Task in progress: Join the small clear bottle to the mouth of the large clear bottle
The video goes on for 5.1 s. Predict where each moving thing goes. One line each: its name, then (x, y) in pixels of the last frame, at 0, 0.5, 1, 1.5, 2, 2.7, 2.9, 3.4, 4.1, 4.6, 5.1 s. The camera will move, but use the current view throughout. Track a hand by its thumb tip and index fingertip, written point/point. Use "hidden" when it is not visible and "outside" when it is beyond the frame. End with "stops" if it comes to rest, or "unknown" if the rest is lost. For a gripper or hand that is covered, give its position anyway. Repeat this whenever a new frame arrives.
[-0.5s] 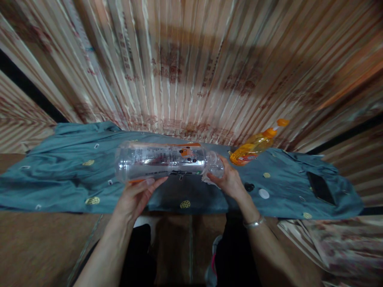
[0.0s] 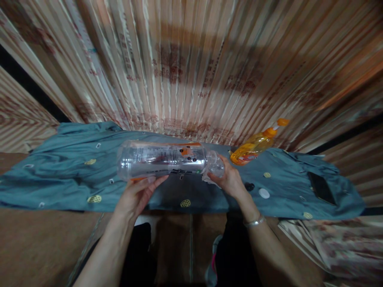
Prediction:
left hand: (158, 176)/(148, 163) (158, 176)/(147, 164) (159, 177)/(148, 173) (158, 176)/(145, 177) (158, 175)/(146, 173) (159, 176)/(145, 173) (159, 177)/(146, 175) (160, 177)/(146, 173) (160, 176)/(148, 165) (159, 176)/(147, 171) (160, 174)/(149, 169)

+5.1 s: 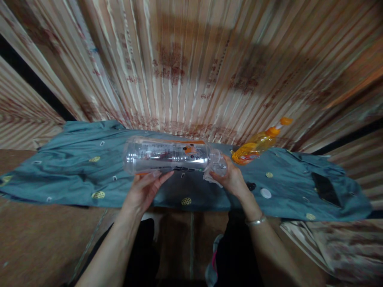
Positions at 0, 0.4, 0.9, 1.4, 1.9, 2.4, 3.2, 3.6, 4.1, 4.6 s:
left hand: (162, 171)/(152, 166) (162, 170)/(153, 159) (162, 170)/(155, 158) (164, 172)/(153, 168) (163, 171)/(155, 169) (164, 170)/(153, 163) (165, 169)/(153, 166) stops

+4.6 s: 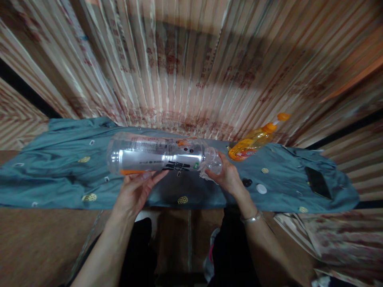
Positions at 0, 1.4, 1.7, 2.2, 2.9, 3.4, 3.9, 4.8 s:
left hand: (154, 172)/(143, 169) (153, 169)/(144, 166) (154, 169)/(144, 168) (151, 168)/(143, 166) (151, 166)/(145, 163) (150, 166)/(145, 156) (149, 167)/(146, 155) (149, 164)/(146, 157)

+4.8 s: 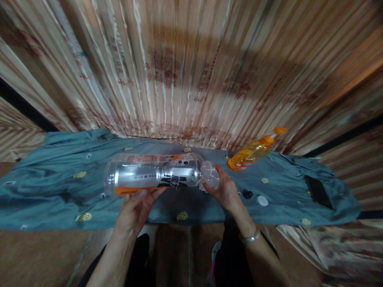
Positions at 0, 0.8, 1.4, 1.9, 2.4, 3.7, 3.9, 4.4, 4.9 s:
left hand: (148, 185)/(145, 176) (145, 186)/(143, 174) (144, 186)/(142, 178) (144, 186)/(142, 177) (142, 186)/(141, 178) (147, 189)/(138, 184) (152, 190)/(141, 185) (153, 187)/(145, 187) (153, 187)/(144, 187)

